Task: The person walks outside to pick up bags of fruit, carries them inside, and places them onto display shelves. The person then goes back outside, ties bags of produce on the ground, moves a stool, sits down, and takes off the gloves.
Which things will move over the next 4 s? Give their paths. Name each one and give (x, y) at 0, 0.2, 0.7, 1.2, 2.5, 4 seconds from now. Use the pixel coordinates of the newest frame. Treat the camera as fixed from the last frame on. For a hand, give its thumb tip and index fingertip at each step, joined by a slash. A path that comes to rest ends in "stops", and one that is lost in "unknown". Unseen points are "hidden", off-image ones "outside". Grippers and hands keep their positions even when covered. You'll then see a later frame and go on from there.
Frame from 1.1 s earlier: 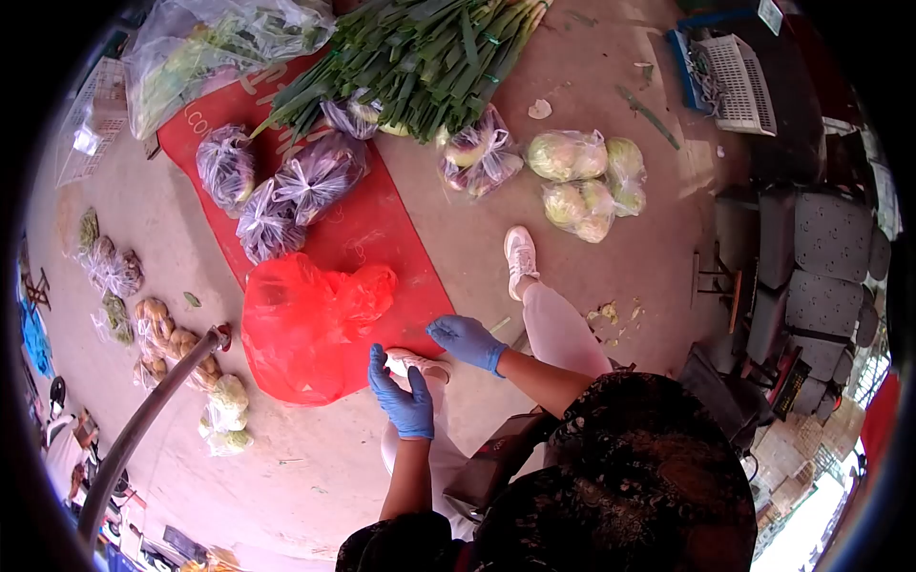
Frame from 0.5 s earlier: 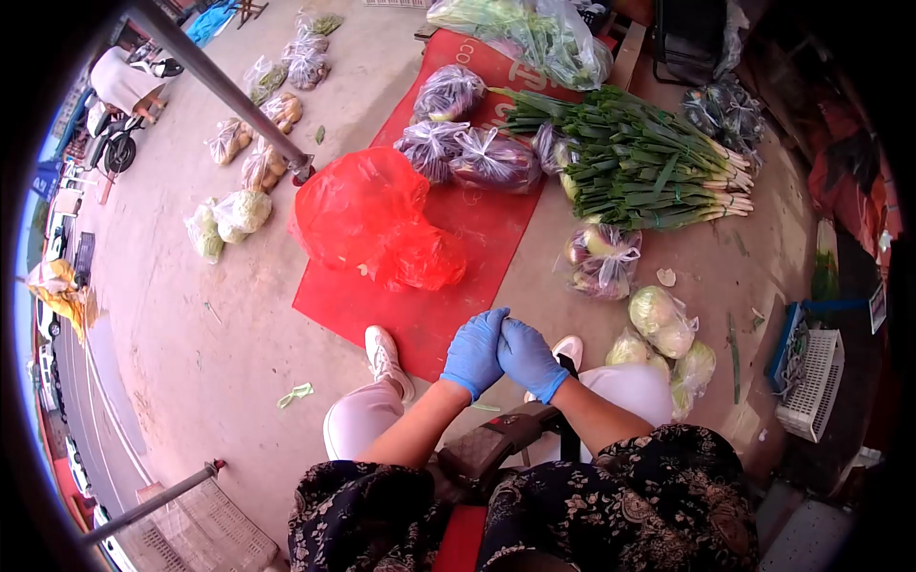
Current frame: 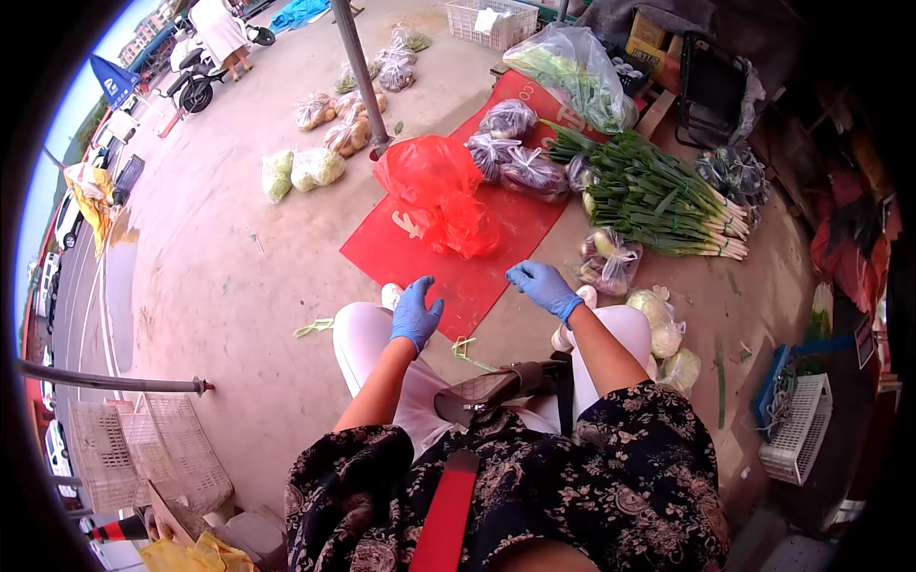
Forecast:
red plastic bag: (437, 196) (437, 196) (437, 196) (472, 146) (485, 243) (292, 334)
left hand: (440, 303)/(430, 279) (406, 270)/(396, 246) (409, 200)/(414, 186) (454, 108)/(465, 85) (514, 232)/(494, 211) (501, 226)/(497, 202)
right hand: (512, 273)/(514, 277) (517, 243)/(520, 246) (523, 250)/(526, 248) (547, 212)/(572, 184) (513, 252)/(506, 244) (565, 187)/(533, 195)

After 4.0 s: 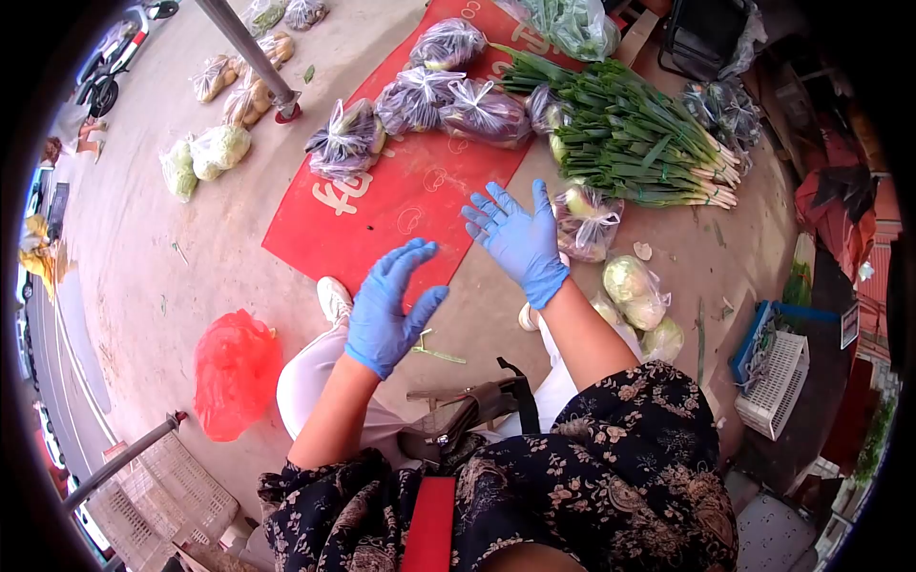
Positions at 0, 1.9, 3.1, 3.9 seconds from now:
left hand: (440, 294)/(431, 252) (352, 210)/(354, 215) (461, 251)/(455, 233) (460, 249)/(454, 221)
right hand: (541, 182)/(488, 187) (429, 321)/(413, 268) (456, 251)/(464, 239) (453, 256)/(462, 241)

